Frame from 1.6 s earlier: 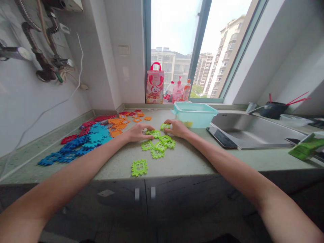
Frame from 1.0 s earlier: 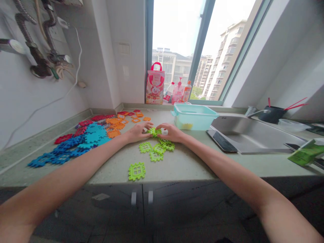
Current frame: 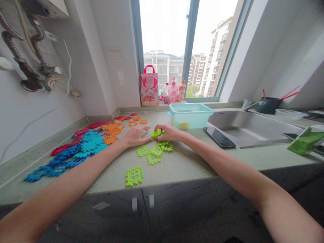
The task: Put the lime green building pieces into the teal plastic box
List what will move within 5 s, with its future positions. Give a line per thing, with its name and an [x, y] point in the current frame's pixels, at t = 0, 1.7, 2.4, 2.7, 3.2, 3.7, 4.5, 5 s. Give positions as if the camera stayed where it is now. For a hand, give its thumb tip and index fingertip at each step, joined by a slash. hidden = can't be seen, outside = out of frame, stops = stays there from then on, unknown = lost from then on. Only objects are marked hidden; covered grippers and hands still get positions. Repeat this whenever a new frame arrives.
lime green building piece stack: [155, 135] [193, 111] [192, 125] stops
lime green building piece: [158, 132] [195, 109] hidden hidden hidden hidden hidden hidden
lime green building piece: [166, 146] [166, 146] [166, 146] [166, 146] [166, 146] [164, 144] [165, 144] [165, 139]
left hand: [152, 139]/[151, 129] [146, 139]/[145, 132] stops
right hand: [157, 139]/[154, 133] [188, 110]/[191, 111] [188, 109]/[191, 113] [185, 108]/[188, 110] [163, 128]/[161, 127] [161, 146]/[159, 141] [162, 145]/[164, 140] [166, 143]/[165, 139]

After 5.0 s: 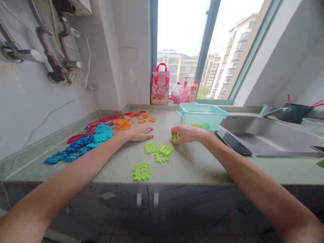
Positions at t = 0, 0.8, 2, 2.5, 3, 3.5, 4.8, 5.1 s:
lime green building piece: [174, 138] [168, 141] [168, 131] [163, 140] [166, 134] [171, 139] [171, 138] [172, 134]
lime green building piece: [150, 148] [150, 148] [152, 138] [153, 139] [151, 138] [151, 137] [153, 139] [159, 140]
lime green building piece: [161, 157] [161, 157] [159, 144] [159, 143] [162, 136] [171, 141] [169, 139] [170, 136]
lime green building piece: [166, 150] [166, 150] [166, 150] [166, 150] [166, 150] [173, 145] [168, 140] [170, 138]
lime green window piece: [142, 171] [142, 171] [142, 171] [144, 155] [140, 151] [148, 132] [152, 139] [158, 140]
left hand: [154, 137]/[153, 130] [163, 153]/[154, 146] [154, 143]/[144, 140] [147, 161]/[146, 152] [143, 155]/[145, 147] [148, 138]/[154, 131] [148, 143]/[150, 135] [156, 145]/[156, 138]
right hand: [175, 143]/[173, 138] [167, 147]/[163, 143] [168, 136]/[165, 130] [161, 145]/[157, 140] [166, 140]/[161, 134] [174, 145]/[169, 139] [170, 145]/[168, 139] [171, 142]/[169, 136]

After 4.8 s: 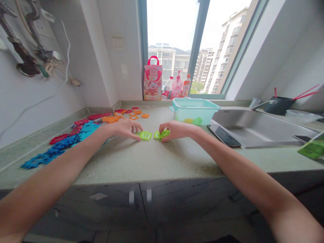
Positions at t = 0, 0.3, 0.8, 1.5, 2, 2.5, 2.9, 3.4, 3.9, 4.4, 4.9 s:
lime green building piece: [164, 134] [165, 130] [160, 134] [156, 135] [155, 134] [197, 94] [194, 101] [195, 102] [195, 102] [196, 102] hidden
lime green building piece: [145, 136] [151, 136] [155, 138] [155, 136] [154, 136] [197, 95] [194, 102] [194, 103] [195, 103] [196, 103] hidden
lime green building piece: [162, 135] [163, 132] [160, 136] [156, 136] [155, 135] [197, 95] [194, 102] [195, 103] [195, 102] [196, 102] hidden
lime green building piece: [160, 136] [162, 134] [161, 140] [155, 137] [155, 137] [197, 96] [194, 102] [195, 103] [195, 102] [196, 103] hidden
lime green window piece: [144, 136] [150, 136] [154, 137] [155, 136] [155, 136] [197, 95] [194, 102] [194, 103] [195, 103] [196, 103] hidden
left hand: [140, 140]/[142, 132] [148, 142]/[148, 135] [149, 148]/[154, 128] [148, 139]/[149, 131] [145, 142]/[148, 130] [146, 135]/[147, 130] [147, 134]/[147, 132] [147, 134]/[147, 132] [147, 130]/[147, 132] stops
right hand: [163, 141]/[160, 135] [164, 138]/[162, 132] [156, 140]/[154, 133] [152, 142]/[149, 135] [154, 141]/[149, 133] [192, 98]/[194, 91] [189, 104]/[192, 99] [188, 105]/[193, 102] [187, 106]/[191, 104] [189, 103]/[192, 103] [189, 103]/[191, 101]

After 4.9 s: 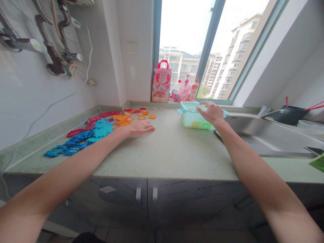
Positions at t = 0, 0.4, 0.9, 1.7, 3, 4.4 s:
small orange frame piece: hidden hidden hidden [137, 128] [143, 128] [143, 128]
bunch of orange building pieces: [122, 120] [122, 120] [122, 120] [133, 125] [130, 121] [134, 123]
left hand: [155, 129]/[154, 133] [154, 131]/[154, 132] [121, 129]/[115, 125] [134, 128]/[131, 126] [122, 119]/[125, 117] [115, 113]/[113, 114]
right hand: [197, 107]/[199, 104] [191, 109]/[187, 104] [169, 129]/[165, 129] [172, 129]/[169, 129] [172, 132]/[168, 133] [171, 133]/[168, 134]

